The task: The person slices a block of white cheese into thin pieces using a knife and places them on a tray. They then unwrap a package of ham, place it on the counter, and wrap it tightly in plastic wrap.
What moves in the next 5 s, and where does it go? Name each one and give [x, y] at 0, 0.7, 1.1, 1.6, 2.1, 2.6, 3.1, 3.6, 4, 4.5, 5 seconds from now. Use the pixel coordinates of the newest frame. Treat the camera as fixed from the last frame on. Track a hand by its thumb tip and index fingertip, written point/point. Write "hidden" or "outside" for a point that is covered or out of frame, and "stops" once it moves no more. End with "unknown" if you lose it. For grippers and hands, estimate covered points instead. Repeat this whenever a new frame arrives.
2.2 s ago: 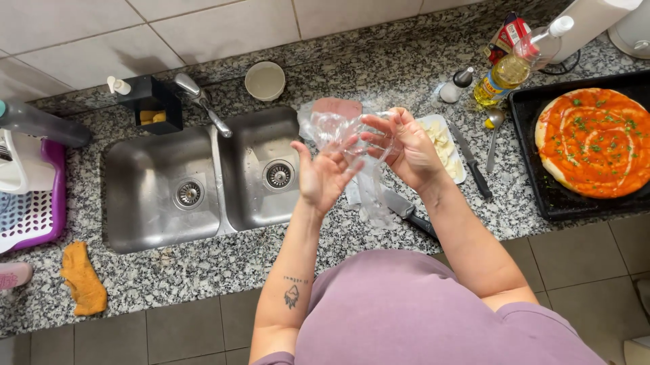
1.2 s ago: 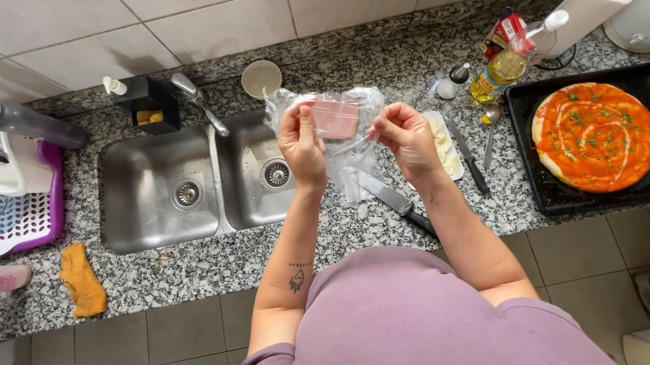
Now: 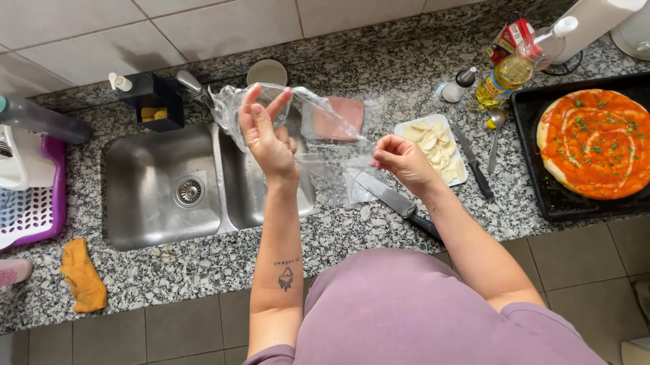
clear plastic wrap sheet: [300, 127] [311, 122] [323, 113] [323, 129] [332, 139] [333, 151] [338, 153] [342, 123] [343, 124] [355, 98] [358, 78]
left hand: [253, 106]/[256, 89] [269, 112]/[284, 90] [263, 121]/[277, 88] [282, 145]/[288, 93] [297, 164]/[307, 101] [326, 166]/[345, 131] [320, 160]/[326, 123] [298, 109]/[287, 125] [286, 99]/[277, 117] [285, 91]/[284, 105] [285, 82]/[284, 93]
right hand: [373, 153]/[377, 149] [369, 104]/[371, 98] [419, 75]/[421, 83] [386, 106]/[377, 119] [376, 135]/[344, 148] [394, 88]/[364, 66] [366, 127]/[369, 122] [394, 73]/[395, 77] [419, 38]/[421, 51] [449, 13]/[442, 30] [457, 6]/[446, 23]

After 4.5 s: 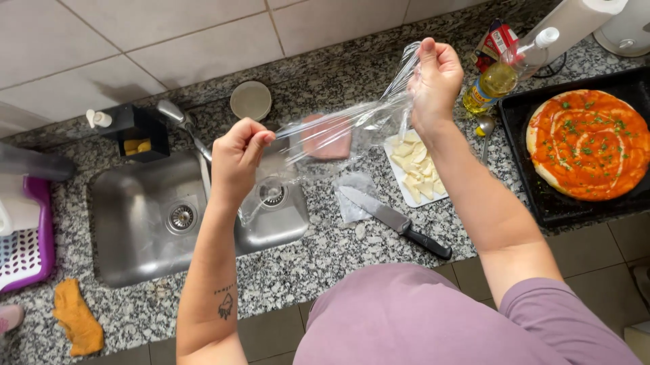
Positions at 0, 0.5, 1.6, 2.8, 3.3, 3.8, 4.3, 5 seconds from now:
clear plastic wrap sheet: [340, 132] [342, 106] [305, 154] [281, 209] [284, 166] [300, 189] [326, 186] [368, 164]
small scrap of clear plastic wrap: hidden hidden hidden [498, 27] [414, 79] stops
left hand: [268, 131]/[267, 146] [267, 116]/[267, 128] [216, 168]/[218, 183] [238, 194]/[253, 212] [234, 165]/[263, 175] [191, 185]/[226, 184] [224, 165]/[248, 172] [312, 192]/[286, 172]
right hand: [429, 40]/[424, 55] [437, 26]/[428, 43] [382, 118]/[386, 109] [546, 12]/[530, 29] [300, 175]/[294, 137] [357, 166]/[363, 160] [417, 146]/[421, 143] [473, 130]/[474, 130]

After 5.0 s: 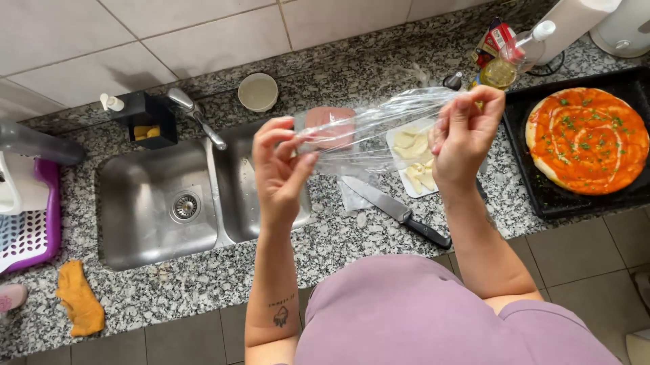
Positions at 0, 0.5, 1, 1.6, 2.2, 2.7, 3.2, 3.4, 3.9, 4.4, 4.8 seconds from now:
clear plastic wrap sheet: [371, 130] [376, 137] [358, 166] [342, 122] [338, 113] [329, 119] [329, 120] [329, 118] [330, 116] [324, 122] [325, 127]
left hand: [316, 156]/[292, 135] [320, 140]/[324, 136] [289, 148]/[294, 151] [298, 111]/[300, 116] [306, 92]/[305, 97] [298, 89]/[296, 92] [334, 105]/[333, 90] [330, 107]/[326, 91] [317, 105]/[317, 92] [299, 116]/[291, 106] [306, 118]/[304, 120]
right hand: [470, 97]/[472, 98] [440, 112]/[448, 113] [433, 117]/[461, 107] [388, 99]/[397, 97] [368, 85]/[376, 78] [318, 129]/[314, 109] [326, 129]/[322, 120] [328, 125]/[327, 106] [339, 111]/[341, 94] [329, 124]/[329, 102] [327, 128]/[325, 103]

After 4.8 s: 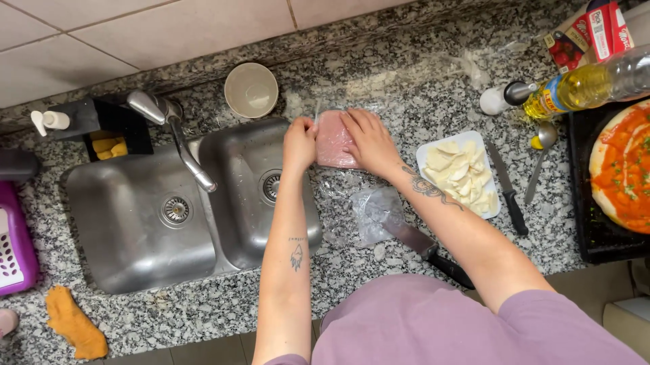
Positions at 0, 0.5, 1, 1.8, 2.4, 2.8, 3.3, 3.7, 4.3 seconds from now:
clear plastic wrap sheet: [341, 146] [346, 150] [344, 151] [352, 147] [353, 148] [357, 150] [354, 152] [355, 153] [360, 205]
stack of ham slices: [342, 139] [345, 143] [345, 145] [351, 136] [351, 137] [351, 137] [350, 140] [351, 143] [377, 195]
left hand: [316, 127]/[313, 128] [332, 125]/[340, 90] [321, 122]/[336, 119] [313, 118]/[316, 119] [310, 119]/[299, 106] [352, 140]/[336, 116] [334, 143]/[321, 114] [336, 142]/[327, 136] [297, 140]/[310, 142]
right hand: [344, 149]/[342, 115] [349, 142]/[345, 115] [355, 138]/[352, 116] [381, 99]/[380, 103] [395, 88]/[403, 74] [352, 138]/[347, 108] [351, 143]/[343, 100] [354, 140]/[350, 116] [381, 187]/[375, 173]

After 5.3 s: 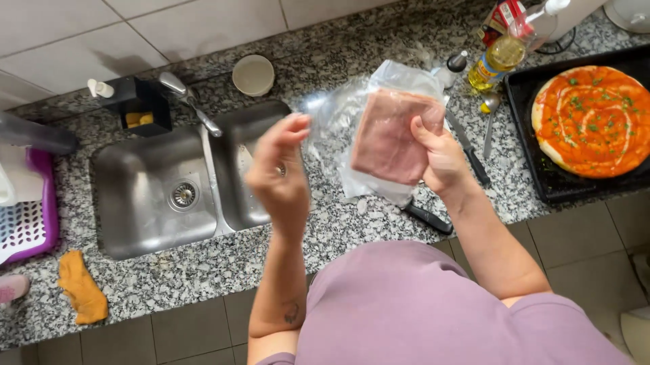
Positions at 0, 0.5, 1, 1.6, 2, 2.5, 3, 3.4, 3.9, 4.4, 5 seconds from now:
clear plastic wrap sheet: [374, 130] [366, 140] [356, 138] [339, 129] [340, 127] [338, 118] stops
stack of ham slices: [395, 137] [366, 145] [355, 141] [341, 132] [341, 125] [338, 118] stops
left hand: [297, 131]/[310, 131] [361, 145]/[357, 133] [337, 135]/[347, 127] [321, 140]/[331, 123] [319, 118]/[300, 102] [323, 108]/[315, 102] [320, 95]/[316, 93] [313, 96]/[310, 96] [318, 111]/[318, 110] [320, 84]/[324, 73] [336, 116]/[323, 96]
right hand: [417, 117]/[409, 113] [378, 125]/[370, 117] [397, 96]/[410, 81] [368, 131]/[355, 126] [346, 118]/[347, 108] [339, 87]/[343, 85] [341, 80]/[342, 75] [348, 75]/[346, 75] [358, 98]/[351, 98] [344, 90]/[337, 77] [323, 117]/[327, 89]

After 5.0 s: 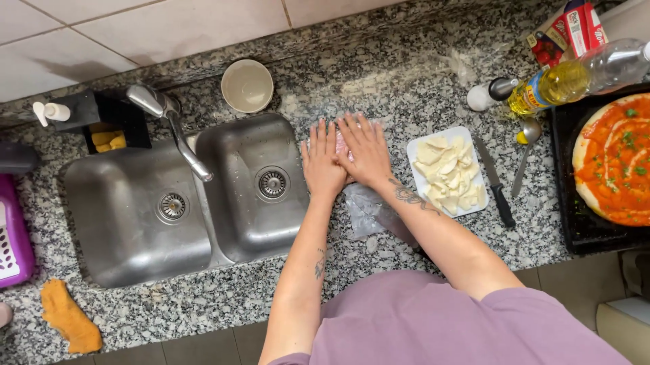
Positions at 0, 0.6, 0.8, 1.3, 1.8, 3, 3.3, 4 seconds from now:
clear plastic wrap sheet: [349, 150] [349, 156] [349, 153] [345, 155] [343, 162] [349, 143] stops
left hand: [346, 149]/[332, 125] [341, 156]/[327, 130] [348, 158]/[332, 135] [310, 177]/[291, 159] [330, 200]/[314, 190] [336, 179]/[334, 177] [334, 163]/[331, 165] [331, 166]/[328, 159]
right hand: [332, 155]/[338, 119] [333, 160]/[326, 133] [336, 158]/[332, 131] [347, 151]/[344, 119] [338, 158]/[334, 141] [366, 172]/[370, 171] [364, 160]/[368, 159] [354, 174]/[348, 157]

